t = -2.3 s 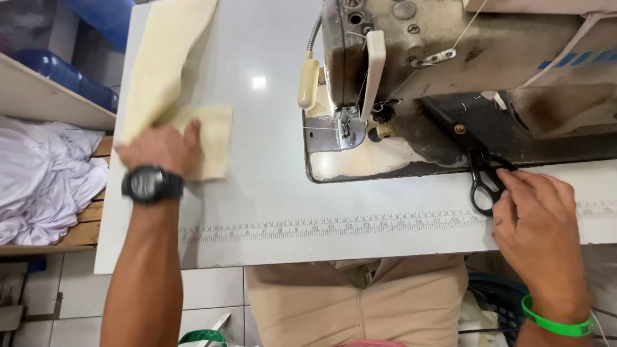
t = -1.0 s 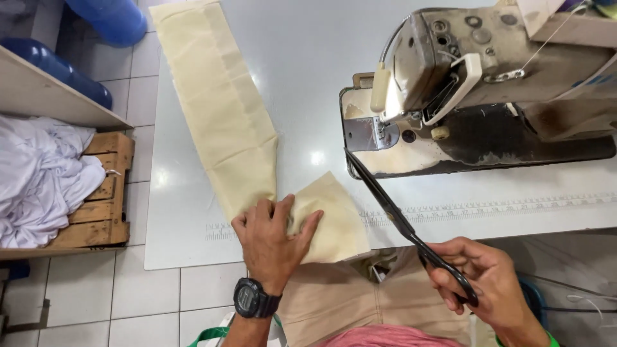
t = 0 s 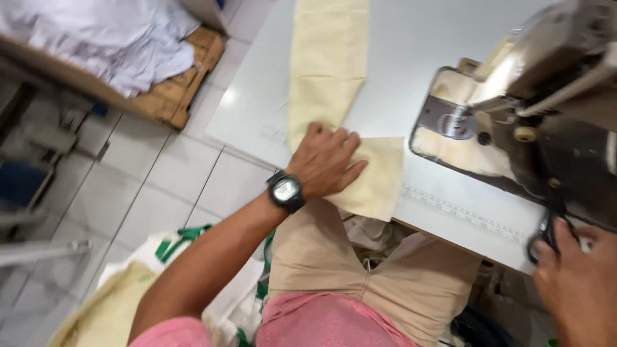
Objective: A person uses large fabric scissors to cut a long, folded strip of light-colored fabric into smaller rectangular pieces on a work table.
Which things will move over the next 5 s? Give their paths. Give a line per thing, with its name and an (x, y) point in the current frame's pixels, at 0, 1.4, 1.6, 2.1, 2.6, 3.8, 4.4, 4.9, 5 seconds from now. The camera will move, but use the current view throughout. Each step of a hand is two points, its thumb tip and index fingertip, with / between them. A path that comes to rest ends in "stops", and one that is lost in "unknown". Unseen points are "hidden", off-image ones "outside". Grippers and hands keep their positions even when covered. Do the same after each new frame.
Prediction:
long cream and white fabric strip: (323, 101) (364, 92) (368, 88) (375, 92) (372, 109) (308, 106) (382, 86) (401, 105) (399, 88)
left hand: (368, 161)/(349, 145) (383, 115)/(377, 74) (358, 245)/(407, 176) (371, 229)/(388, 222) (344, 240)/(363, 231) outside (398, 91)/(380, 42) (412, 139)/(409, 86) (400, 143)/(397, 92)
right hand: (544, 248)/(565, 221) (411, 236)/(413, 209) (417, 231)/(416, 220) (395, 241)/(397, 232) (430, 214)/(432, 197) unknown

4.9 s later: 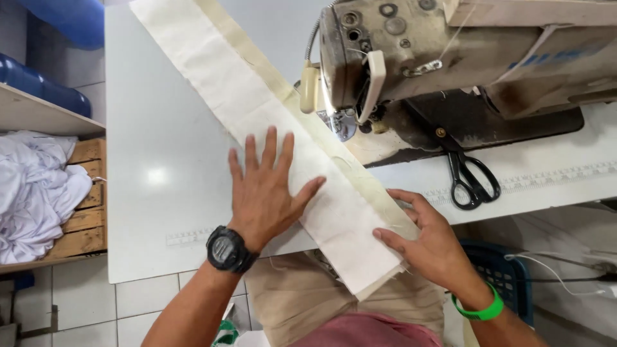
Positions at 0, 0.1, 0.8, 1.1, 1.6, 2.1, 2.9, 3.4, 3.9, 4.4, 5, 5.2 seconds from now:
large black fabric scissors: (449, 145) (449, 145) (449, 145) (450, 174) (441, 315) (406, 304) (393, 279) (384, 263) (386, 264) (392, 283) (390, 271) (397, 277)
long cream and white fabric strip: (281, 145) (269, 131) (264, 131) (266, 135) (290, 157) (295, 144) (297, 146) (294, 148) (290, 153) (272, 154) (276, 154) (278, 155)
left hand: (311, 166)/(279, 122) (303, 176)/(274, 130) (342, 266)/(325, 220) (318, 241)/(337, 230) (330, 233)/(338, 223) (347, 242)/(357, 231) (359, 264)/(366, 245) (352, 267)/(371, 255) (333, 204)/(320, 147) (347, 245)/(312, 180) (353, 251)/(324, 196) (358, 257)/(329, 201)
right hand: (377, 231)/(389, 192) (385, 227)/(401, 183) (456, 199)/(470, 177) (449, 218)/(466, 185) (472, 338)/(451, 331) (431, 337)/(421, 324) (412, 332)/(408, 307) (391, 325)/(395, 295) (403, 316)/(397, 293) (405, 346)/(407, 308) (401, 328)/(403, 300) (407, 339)/(410, 303)

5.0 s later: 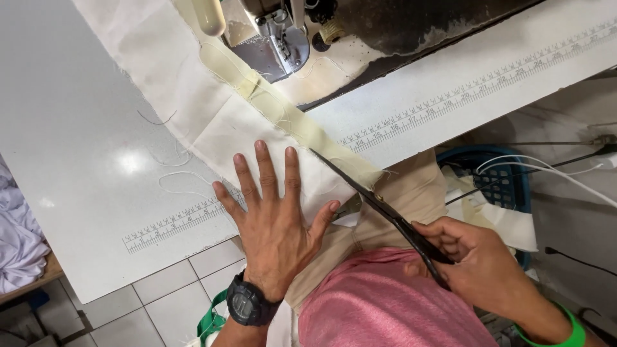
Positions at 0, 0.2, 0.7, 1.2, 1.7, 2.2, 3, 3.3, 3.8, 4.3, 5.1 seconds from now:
large black fabric scissors: (386, 213) (395, 218) (387, 211) (394, 219) (397, 214) (392, 207) (396, 214) (391, 207) (376, 197) (360, 194) (383, 196)
long cream and white fabric strip: (212, 111) (215, 111) (217, 107) (201, 116) (200, 112) (207, 116) (163, 132) (159, 135) (165, 134) (165, 137) (161, 161)
left hand: (339, 203)/(290, 148) (347, 207)/(296, 153) (321, 186)/(268, 128) (327, 192)/(260, 139) (340, 198)/(274, 149) (314, 181)/(259, 138) (298, 191)/(213, 137) (298, 191)/(214, 138) (309, 194)/(224, 142) (318, 198)/(232, 145) (257, 174)/(163, 130)
right hand: (408, 267)/(405, 236) (416, 277)/(413, 237) (405, 268)/(403, 240) (414, 277)/(411, 237) (416, 267)/(419, 237) (409, 260)/(411, 230) (420, 260)/(416, 233) (414, 256)/(413, 223) (403, 234)/(401, 213) (381, 241)/(384, 205) (401, 244)/(409, 213)

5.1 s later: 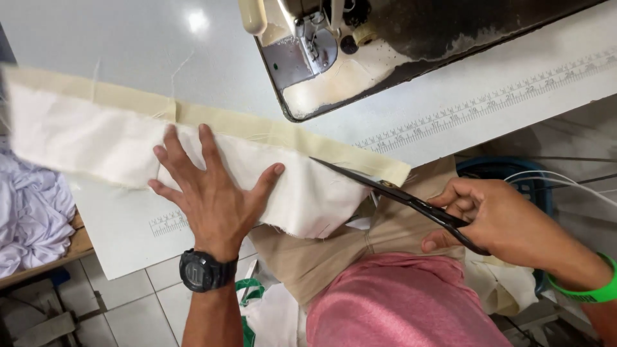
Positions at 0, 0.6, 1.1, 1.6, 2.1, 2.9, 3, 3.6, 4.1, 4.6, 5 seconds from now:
large black fabric scissors: (403, 199) (384, 200) (378, 197) (383, 196) (393, 203) (376, 198) (376, 197) (371, 200) (365, 200) (367, 196) (371, 203)
long cream and white fabric strip: (193, 149) (189, 150) (188, 153) (188, 156) (190, 161) (178, 159) (176, 158) (191, 163) (195, 167) (198, 161) (214, 174)
left hand: (281, 169)/(197, 121) (291, 183)/(204, 130) (309, 190)/(219, 138) (280, 177)/(201, 131) (301, 192)/(220, 140) (320, 202)/(232, 152) (310, 199)/(226, 150) (309, 196)/(233, 154) (323, 201)/(247, 162) (276, 186)/(198, 139) (300, 196)/(217, 154)
right hand: (419, 248)/(429, 217) (406, 232)/(407, 217) (401, 234)/(404, 211) (403, 246)/(411, 219) (423, 226)/(420, 217) (396, 237)/(405, 221) (397, 233)/(407, 218) (389, 249)/(393, 217) (386, 238)/(391, 215) (385, 237)/(391, 219) (392, 243)/(395, 220)

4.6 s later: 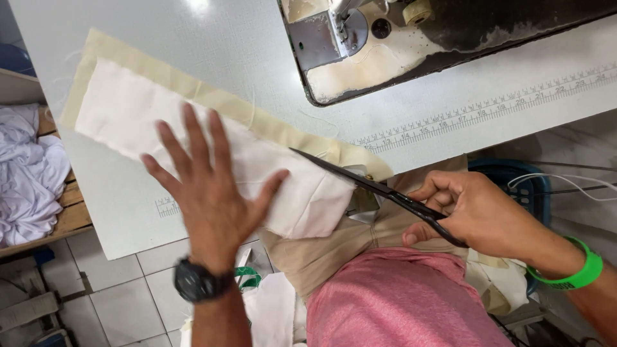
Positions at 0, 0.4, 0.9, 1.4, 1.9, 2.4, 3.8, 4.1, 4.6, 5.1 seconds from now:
large black fabric scissors: (386, 192) (388, 199) (383, 193) (372, 191) (383, 194) (381, 192) (345, 181) (345, 182) (348, 161) (423, 186)
long cream and white fabric strip: (217, 145) (231, 159) (237, 163) (242, 164) (251, 169) (266, 174) (288, 179) (287, 179) (291, 182) (237, 167)
left hand: (294, 176)/(218, 121) (317, 188)/(236, 138) (331, 194)/(251, 148) (345, 201)/(268, 155) (289, 176)/(211, 120) (321, 189)/(242, 140) (316, 181)/(256, 151) (319, 182)/(259, 152) (325, 190)/(268, 155) (308, 169)/(256, 147)
right hand: (403, 234)/(409, 216) (409, 240)/(413, 217) (405, 229)/(409, 211) (388, 239)/(393, 205) (398, 242)/(409, 213) (399, 237)/(409, 216) (357, 233)/(378, 203) (355, 232)/(374, 201) (351, 209)/(373, 186) (443, 236)/(448, 202)

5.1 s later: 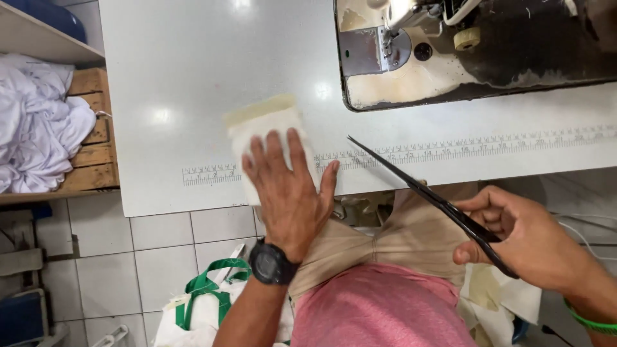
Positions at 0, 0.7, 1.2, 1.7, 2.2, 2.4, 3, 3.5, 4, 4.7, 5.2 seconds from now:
large black fabric scissors: (439, 202) (417, 209) (403, 199) (388, 187) (448, 167) (453, 172) (454, 171) (485, 191) (474, 196) (471, 205) (462, 248)
long cream and white fabric strip: (270, 149) (317, 163) (317, 166) (319, 172) (277, 146) (259, 123) (239, 95) (282, 95) (238, 104) (178, 157) (251, 188)
short pale yellow fabric offcut: hidden hidden hidden (351, 142) (399, 121) stops
left hand: (335, 165)/(293, 134) (338, 206)/(345, 180) (340, 211)/(348, 184) (340, 214)/(348, 190) (331, 201)/(309, 115) (295, 126)/(272, 27) (308, 189)/(270, 116) (281, 18)/outside (259, 104)/(222, 46) (290, 160)/(289, 114) (366, 200)/(371, 153)
right hand: (451, 253)/(461, 222) (432, 254)/(435, 232) (416, 242)/(419, 218) (398, 228)/(407, 210) (453, 213)/(468, 199) (457, 217)/(470, 200) (459, 215)/(472, 198) (484, 250)/(504, 215) (476, 252)/(496, 215) (471, 262)/(491, 226) (481, 290)/(481, 271)

